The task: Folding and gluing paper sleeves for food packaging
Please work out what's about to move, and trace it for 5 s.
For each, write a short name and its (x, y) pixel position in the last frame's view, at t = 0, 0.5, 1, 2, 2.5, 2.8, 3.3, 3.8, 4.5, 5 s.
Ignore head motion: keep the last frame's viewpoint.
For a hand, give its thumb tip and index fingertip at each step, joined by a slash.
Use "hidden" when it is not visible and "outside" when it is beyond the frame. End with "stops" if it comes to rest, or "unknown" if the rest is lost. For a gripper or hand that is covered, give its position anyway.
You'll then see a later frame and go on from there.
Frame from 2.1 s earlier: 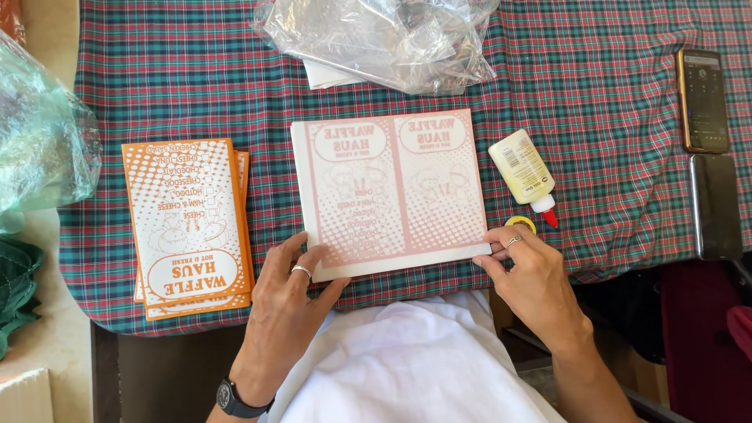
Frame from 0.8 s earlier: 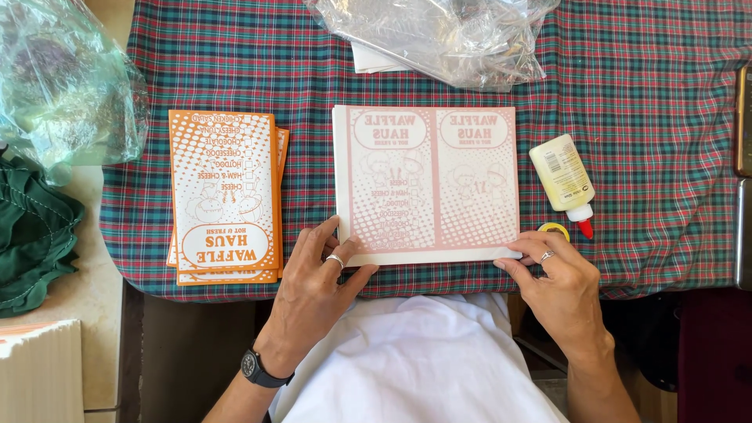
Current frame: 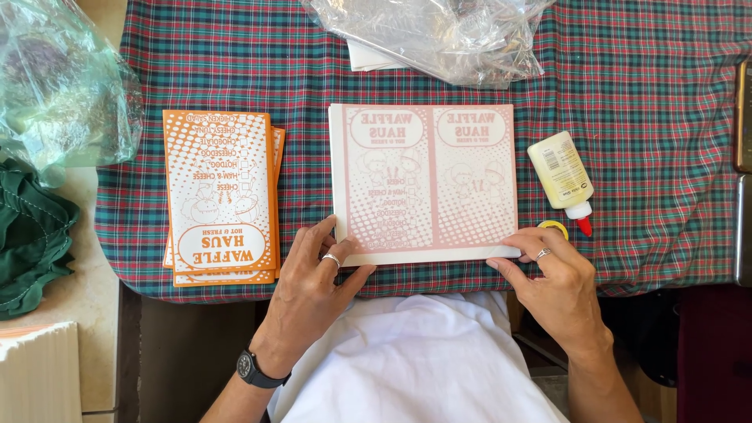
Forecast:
right hand: (493, 259)/(505, 241) (496, 259)/(507, 241) (422, 260)/(428, 247) (424, 253)/(426, 245) (421, 250)/(427, 246) (421, 254)/(427, 253) (420, 254)/(424, 250) (419, 252)/(426, 251) stops

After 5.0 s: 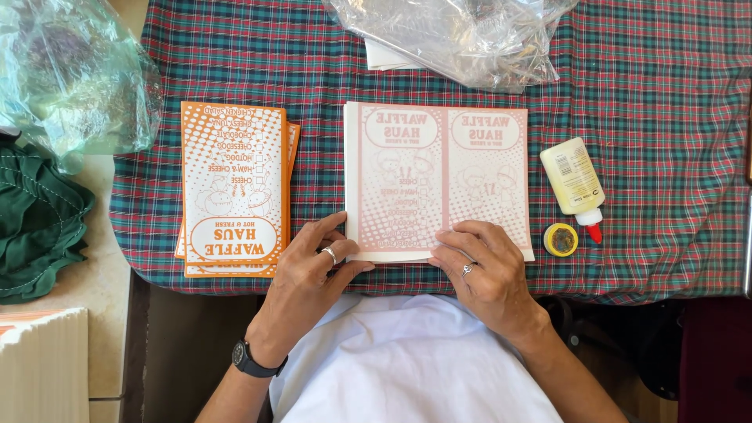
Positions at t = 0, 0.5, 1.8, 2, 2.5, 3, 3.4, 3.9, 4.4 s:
printed Waffle Haus paper sheet: (439, 181) (440, 179) (458, 227) (459, 229) (456, 216) (455, 203) (459, 209) (454, 193) (448, 190)
left hand: (365, 258)/(357, 249) (364, 240)/(351, 251) (360, 236)/(349, 247) (356, 235)/(345, 241) (373, 251)/(383, 255) (384, 281)/(398, 246) (413, 291)/(398, 259) (416, 296)/(427, 246) (420, 308)/(441, 244)
right hand: (431, 253)/(436, 255) (433, 240)/(438, 246) (432, 232)/(445, 238) (433, 232)/(446, 238) (430, 233)/(449, 239) (450, 231)/(455, 231) (454, 245)/(459, 240) stops

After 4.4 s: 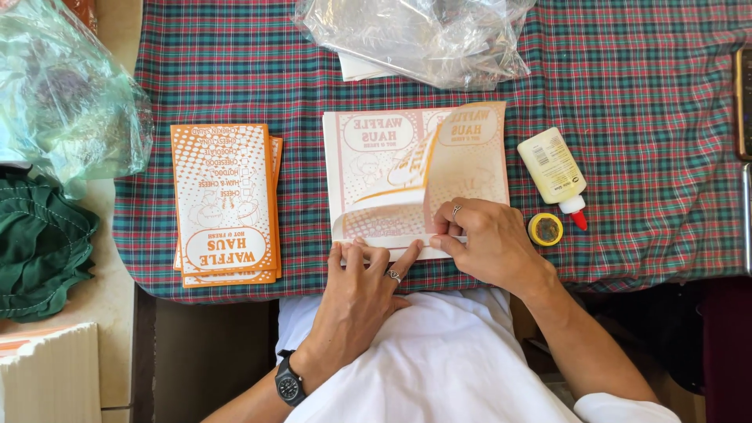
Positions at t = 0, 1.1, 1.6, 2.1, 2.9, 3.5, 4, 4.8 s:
printed Waffle Haus paper sheet: (427, 188) (429, 188) (434, 196) (446, 214) (439, 216) (441, 214) (435, 201) (425, 184)
small round yellow cap: (545, 229) (545, 229) (545, 229) hidden hidden (536, 243) (510, 239) (439, 243)
left hand: (409, 305)/(421, 239) (415, 303)/(431, 236) (417, 302)/(429, 238) (413, 297)/(391, 242) (414, 299)/(431, 243) (405, 286)/(395, 237) (412, 304)/(437, 240) (404, 295)/(387, 237)
right hand: (436, 239)/(442, 232) (466, 238)/(476, 233) (466, 236)/(476, 230) (481, 237)/(485, 227) (519, 227)/(514, 219) (523, 251)/(538, 232) (499, 247)/(504, 229) (436, 251)/(430, 236)

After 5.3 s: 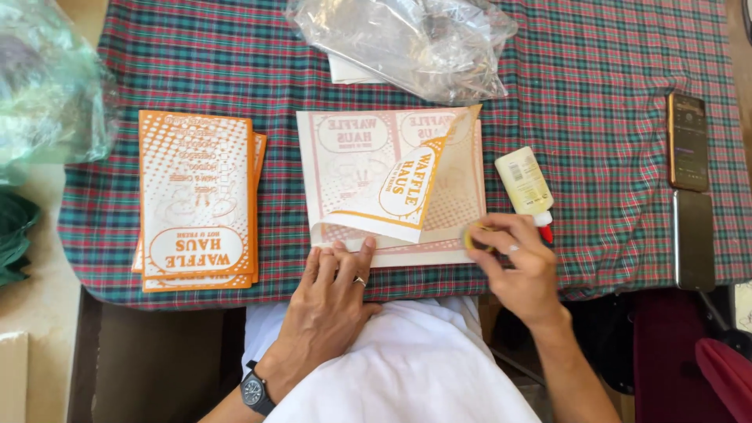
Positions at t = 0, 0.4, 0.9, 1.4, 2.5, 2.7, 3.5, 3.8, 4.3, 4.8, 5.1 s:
printed Waffle Haus paper sheet: (409, 188) (401, 192) (400, 184) (396, 181) (401, 185) (402, 185) (406, 184) (406, 186) (405, 183) (391, 172) (392, 168)
small round yellow cap: (474, 237) (384, 254) (503, 231) (358, 244) (354, 241) (338, 239) (278, 201) (278, 215) stops
left hand: (382, 309)/(370, 239) (384, 313)/(369, 239) (380, 311)/(382, 249) (381, 309)/(374, 236) (361, 275)/(354, 251) (334, 268)/(338, 247) (299, 229)/(306, 207) (330, 264)/(325, 264) (353, 264)/(339, 272) (382, 255)/(380, 253) (405, 257)/(400, 272)
right hand: (470, 244)/(473, 232) (382, 267)/(380, 250) (496, 243)/(501, 223) (361, 248)/(359, 220) (408, 258)/(406, 247) (409, 257)/(406, 248) (410, 259)/(408, 247) (411, 259)/(409, 250) (390, 243)/(392, 249) (455, 215)/(448, 216) (461, 248)/(462, 246)

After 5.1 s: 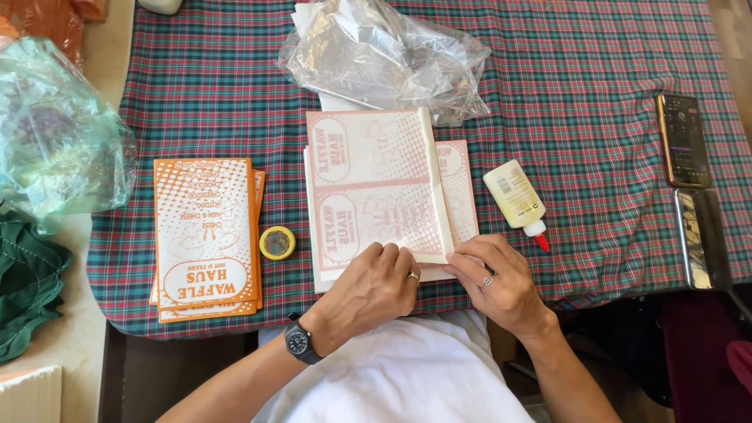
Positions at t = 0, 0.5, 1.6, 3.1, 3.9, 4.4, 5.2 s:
left hand: (396, 273)/(393, 288) (397, 270)/(403, 288) (437, 253)/(428, 254) (433, 252)/(427, 240) (343, 262)/(329, 274) (342, 261)/(330, 274) (362, 294)/(367, 270)
right hand: (448, 261)/(448, 259) (455, 256)/(454, 257) (455, 247)/(460, 257) (465, 270)/(453, 269) (423, 291)/(412, 267) (422, 286)/(410, 266) (429, 285)/(421, 264)

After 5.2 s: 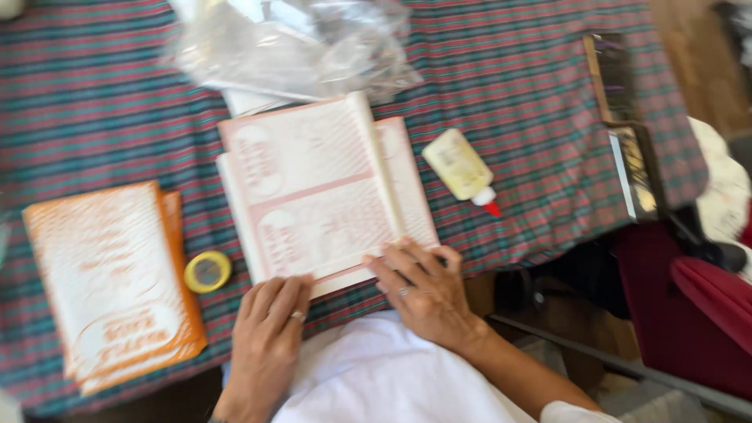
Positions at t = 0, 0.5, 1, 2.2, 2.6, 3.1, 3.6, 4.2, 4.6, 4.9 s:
small round yellow cap: (207, 271) (207, 271) hidden hidden hidden hidden hidden (351, 268) (427, 243) (383, 259)
left hand: (307, 308)/(309, 280) (309, 307)/(300, 281) (213, 275)/(206, 247) (256, 303)/(245, 280) (329, 291)/(333, 265) (375, 285)/(369, 258) (249, 304)/(243, 284) (346, 301)/(323, 274) (339, 297)/(322, 274) (333, 297)/(321, 274)
right hand: (379, 280)/(366, 260) (364, 287)/(354, 263) (364, 286)/(352, 265) (374, 285)/(383, 249) (376, 283)/(385, 249) (380, 285)/(385, 247) (378, 286)/(384, 251) (342, 280)/(349, 269) (420, 250)/(434, 246) (377, 272)/(384, 264)

